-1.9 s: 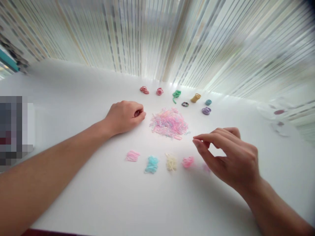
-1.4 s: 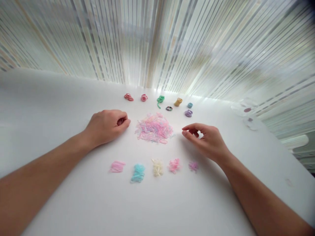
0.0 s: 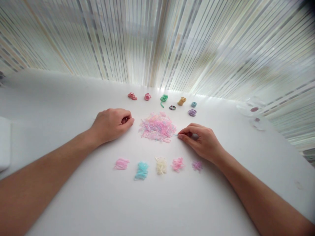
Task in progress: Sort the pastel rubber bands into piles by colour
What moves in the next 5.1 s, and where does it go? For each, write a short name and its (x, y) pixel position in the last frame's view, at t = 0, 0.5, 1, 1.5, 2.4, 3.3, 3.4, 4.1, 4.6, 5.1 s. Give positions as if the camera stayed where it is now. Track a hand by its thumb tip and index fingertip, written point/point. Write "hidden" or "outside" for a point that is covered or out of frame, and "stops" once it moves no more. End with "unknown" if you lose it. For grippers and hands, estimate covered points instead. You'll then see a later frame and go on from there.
light blue rubber band: (176, 135) (178, 136) (178, 136) (169, 145) (141, 173) (139, 173) (139, 174) hidden hidden hidden
right hand: (180, 135)/(179, 137) (181, 135)/(182, 139) (181, 137)/(182, 140) (175, 146)/(175, 148) (149, 172)/(149, 176) (147, 172)/(147, 176) (147, 173)/(146, 177) (153, 169)/(153, 171) (200, 120)/(199, 122) (193, 124)/(192, 126)

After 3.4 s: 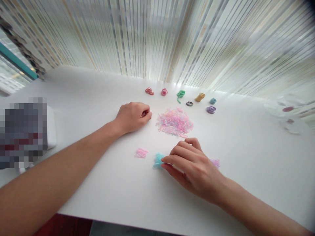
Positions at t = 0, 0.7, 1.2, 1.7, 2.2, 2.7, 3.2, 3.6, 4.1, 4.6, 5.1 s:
right hand: (165, 162)/(164, 166) (172, 159)/(172, 161) (221, 117)/(219, 119) (212, 120)/(210, 123) (210, 118)/(207, 121) (188, 110)/(182, 111) (192, 114)/(183, 115) (184, 113)/(179, 114) (182, 114)/(180, 115) (188, 110)/(186, 112) (193, 107)/(192, 111)

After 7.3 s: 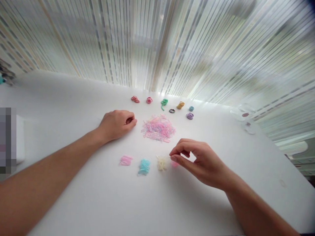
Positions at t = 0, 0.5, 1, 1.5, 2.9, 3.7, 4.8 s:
pale yellow rubber band: (168, 156) (163, 174) stops
right hand: (174, 157)/(174, 162) (171, 176)/(167, 181) (171, 175)/(167, 180) (170, 174)/(170, 181) (173, 118)/(174, 120) (172, 128)/(169, 129) (171, 127)/(170, 130)

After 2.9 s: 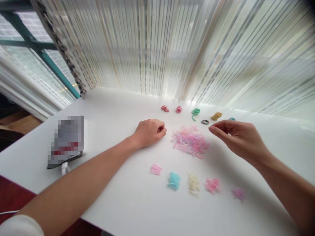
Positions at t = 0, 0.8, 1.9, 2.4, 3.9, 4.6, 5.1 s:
pale yellow rubber band: hidden hidden (202, 139) (202, 135) (225, 143) (200, 184) (196, 193)
right hand: (209, 129)/(210, 131) (207, 140)/(203, 142) (206, 140)/(205, 142) (206, 135)/(205, 139) (230, 144)/(227, 148) (208, 186)/(206, 191) (205, 197)/(204, 204)

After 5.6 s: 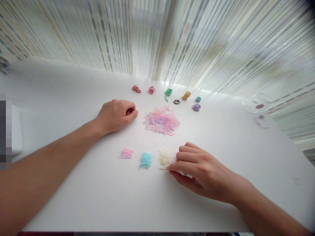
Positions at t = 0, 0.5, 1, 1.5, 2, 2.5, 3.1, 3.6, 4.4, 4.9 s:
right hand: (172, 170)/(171, 176) (179, 164)/(187, 176) (201, 122)/(206, 133) (190, 104)/(189, 108) (174, 111)/(171, 113) (172, 112)/(168, 113) (172, 113)/(171, 115) (174, 108)/(174, 112) stops

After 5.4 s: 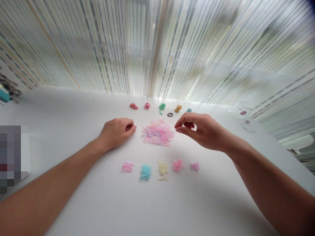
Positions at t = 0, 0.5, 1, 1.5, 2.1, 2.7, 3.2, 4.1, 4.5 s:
pale yellow rubber band: (173, 132) (177, 156) (168, 177) (165, 183) (163, 180) (164, 179) (163, 180) hidden hidden
right hand: (177, 129)/(177, 132) (182, 153)/(182, 157) (176, 176)/(174, 180) (173, 181)/(174, 188) (171, 180)/(170, 185) (172, 178)/(170, 181) (178, 168)/(177, 172) (192, 138)/(194, 146) (191, 139)/(194, 146)

